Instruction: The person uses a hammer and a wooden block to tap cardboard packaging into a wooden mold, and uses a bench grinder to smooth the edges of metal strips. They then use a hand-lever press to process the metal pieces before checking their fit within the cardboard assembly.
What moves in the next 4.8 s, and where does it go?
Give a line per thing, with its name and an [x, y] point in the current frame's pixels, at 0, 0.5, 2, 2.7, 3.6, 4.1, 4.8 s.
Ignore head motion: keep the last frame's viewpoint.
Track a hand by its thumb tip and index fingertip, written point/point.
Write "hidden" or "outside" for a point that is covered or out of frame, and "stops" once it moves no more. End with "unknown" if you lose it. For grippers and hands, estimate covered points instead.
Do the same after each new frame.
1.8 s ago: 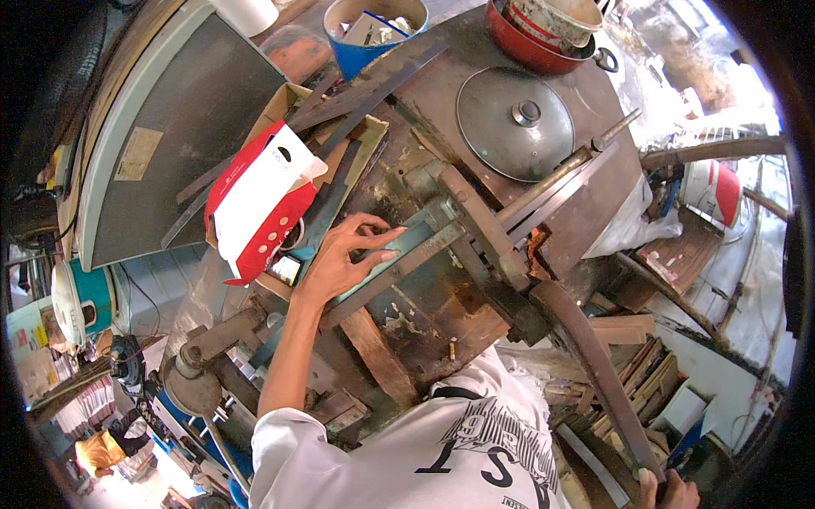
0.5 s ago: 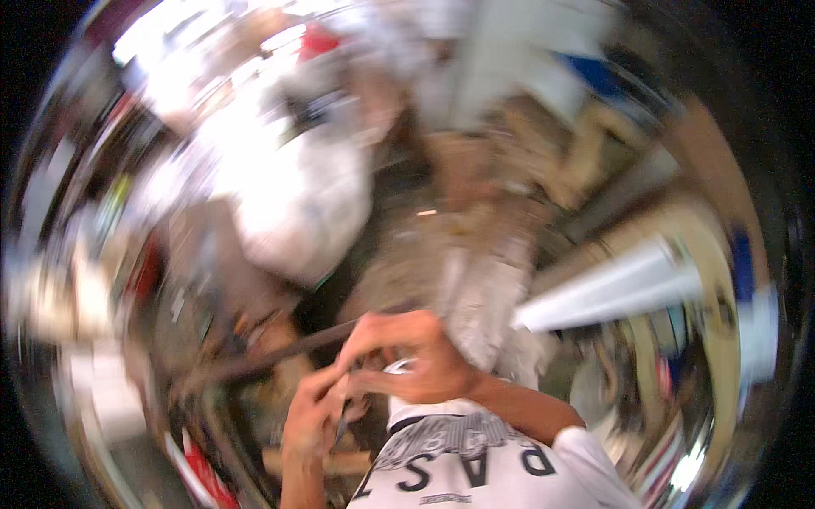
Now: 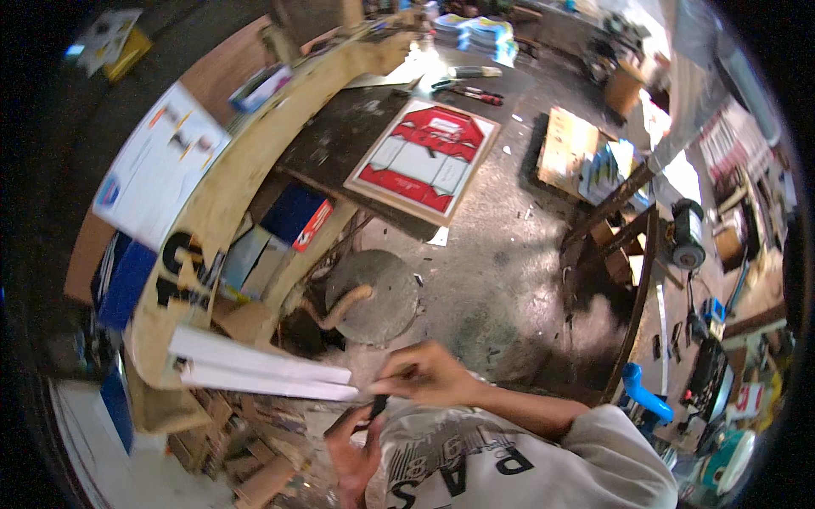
thin steel rule strip: [377, 407] [572, 285] [687, 412] stops
blue bender lever: [644, 394] [644, 394] [635, 399] [629, 392] [621, 390] stops
left hand: [378, 418]/[375, 407] [559, 281]/[562, 275] [691, 398]/[691, 406] [688, 389]/[690, 403] stops
right hand: [380, 390]/[384, 385] [597, 282]/[578, 291] [632, 386]/[611, 373] [639, 380]/[608, 388] [628, 375]/[599, 388] stops

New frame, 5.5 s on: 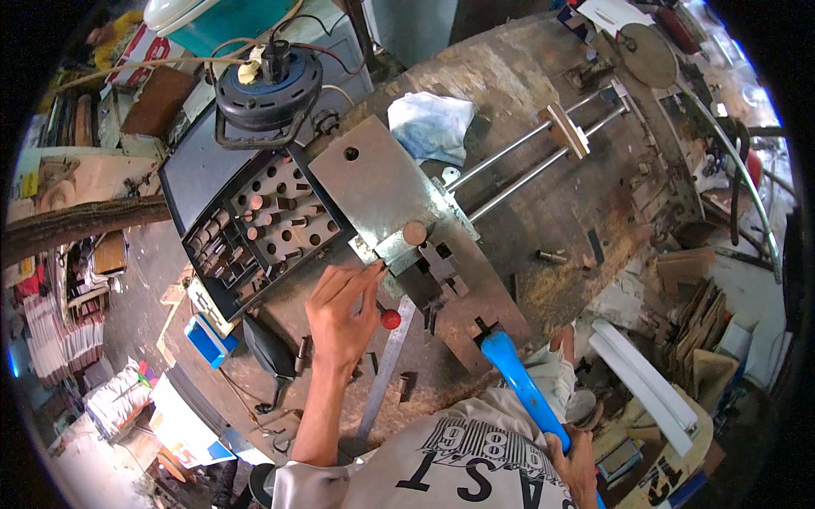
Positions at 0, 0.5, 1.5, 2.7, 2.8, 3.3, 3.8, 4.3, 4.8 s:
thin steel rule strip: [399, 256] [405, 255] [407, 255] [415, 248] [415, 247] [447, 319] outside [544, 498] outside
blue bender lever: [525, 388] [526, 389] [523, 390] [523, 389] [522, 389] [529, 401] [570, 459] stops
left hand: [368, 280]/[377, 262] [375, 280]/[383, 269] [379, 274]/[386, 262] [391, 268]/[399, 256] [393, 265]/[401, 254] [394, 327]/[410, 330] outside [550, 497]/[551, 497] outside
right hand: [546, 441]/[565, 427] [549, 440]/[569, 432] [543, 445]/[560, 436] [546, 440]/[558, 434] [549, 437]/[561, 429] [537, 434]/[547, 440] outside outside outside

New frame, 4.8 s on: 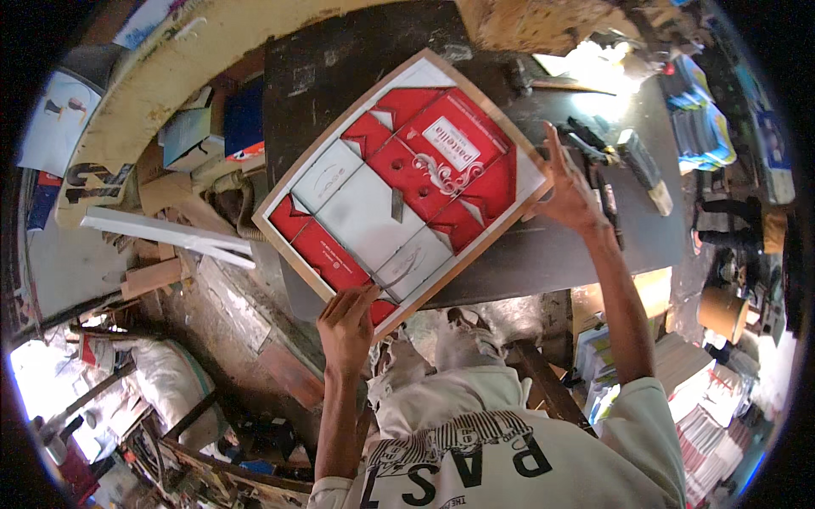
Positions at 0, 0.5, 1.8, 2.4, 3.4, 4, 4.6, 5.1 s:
thin steel rule strip: [400, 276] [409, 279] [406, 277] [410, 277] outside outside outside outside
wooden die board with red and white box print: [402, 193] [393, 209] stops
left hand: [362, 305]/[373, 292] [368, 311]/[378, 288] [361, 299]/[372, 284] [369, 306]/[377, 286] outside outside outside outside
right hand: [524, 211]/[542, 129] [454, 268]/[436, 251] [450, 258]/[430, 251] [451, 263]/[434, 254] outside outside outside/[306, 508] outside/[311, 508]

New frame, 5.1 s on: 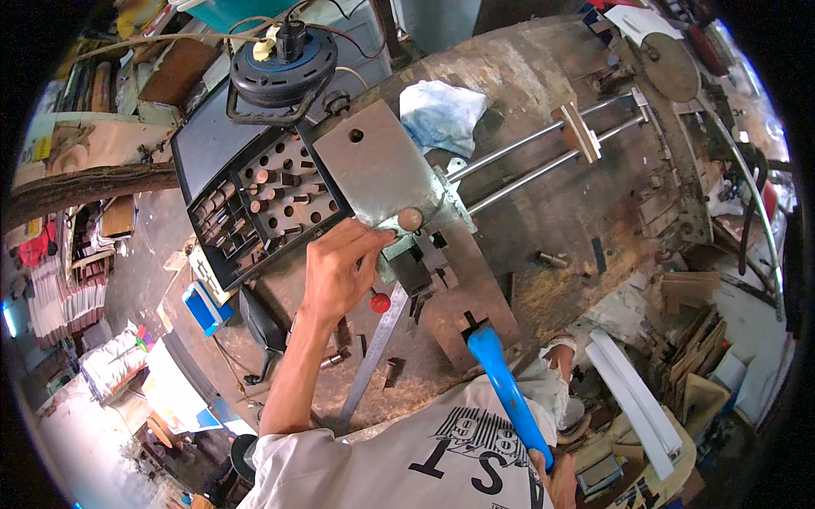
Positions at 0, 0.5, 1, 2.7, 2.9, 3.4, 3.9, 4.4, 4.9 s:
thin steel rule strip: [405, 235] [398, 235] [390, 236] outside stops
left hand: [372, 247]/[386, 238] [363, 241]/[374, 232] [339, 238]/[359, 226] outside stops
right hand: [527, 459]/[547, 444] [527, 458]/[549, 446] [529, 456]/[550, 451] outside outside outside outside outside outside

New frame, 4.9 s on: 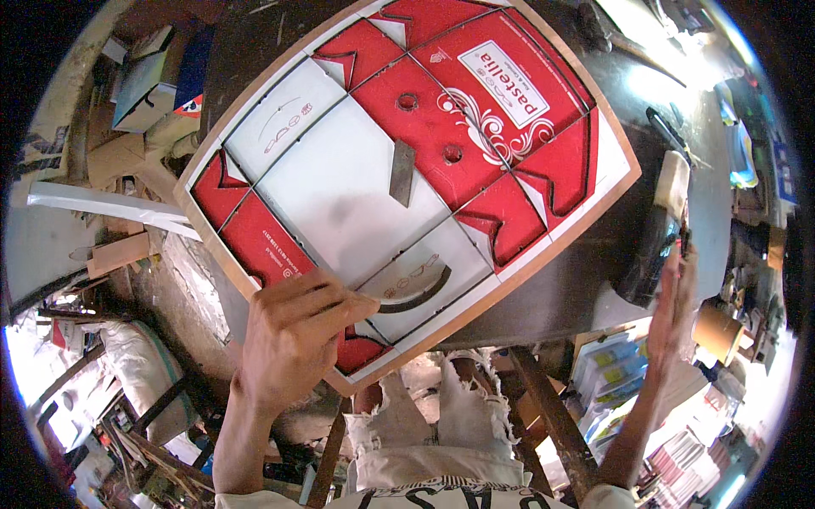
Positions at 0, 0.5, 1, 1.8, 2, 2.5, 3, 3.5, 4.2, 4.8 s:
white block mallet with black handle: [657, 229] [513, 288] [471, 292] [649, 228] stops
small flat pointed steel blade: [401, 173] [401, 173] [401, 173] [401, 173] [401, 173] [441, 177] [431, 376] [401, 326] [403, 324] [459, 201]
left hand: [331, 328]/[361, 305] [325, 322]/[356, 295] [352, 340]/[360, 309] [349, 347]/[362, 307] [344, 343]/[357, 308] [348, 349]/[359, 309] [348, 327]/[363, 296] stops
right hand: [656, 256]/[673, 236] [498, 375]/[554, 301] [479, 366]/[508, 295] [632, 238]/[667, 200] [486, 186]/[451, 161] [469, 208]/[463, 200] [446, 374]/[443, 355] [402, 345]/[413, 338] [402, 345]/[414, 337] [438, 249]/[448, 222]

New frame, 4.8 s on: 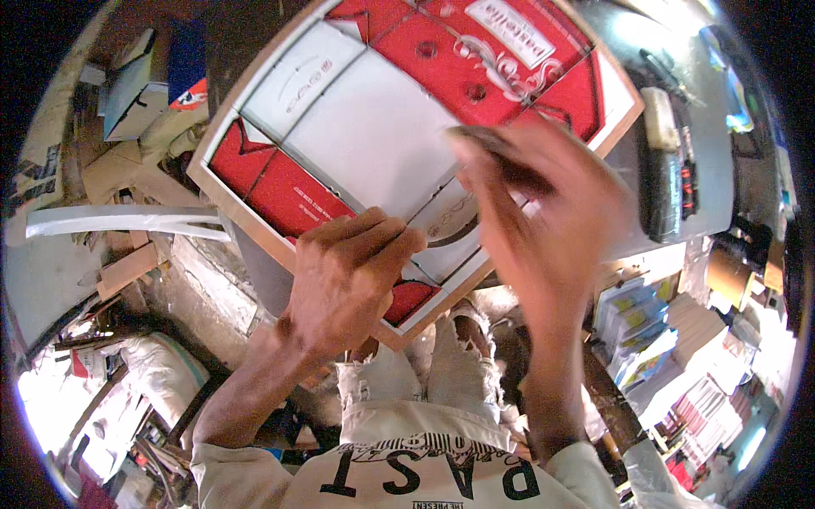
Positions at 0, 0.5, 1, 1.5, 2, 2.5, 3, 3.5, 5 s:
thin steel rule strip: [453, 237] [436, 235] [446, 220] hidden [80, 475] [118, 475] [210, 492] [216, 495] [218, 497]
small flat pointed steel blade: [478, 137] [440, 84] [440, 84] hidden hidden hidden hidden hidden hidden
long rusty shear lever: hidden hidden hidden hidden [162, 470] [162, 470] [162, 470] [169, 508] [166, 490]
left hand: [386, 272]/[405, 245] [387, 261]/[397, 239] [401, 225]/[413, 191] unknown
right hand: [469, 179]/[476, 152] [488, 216]/[464, 215] [482, 208]/[470, 198] unknown

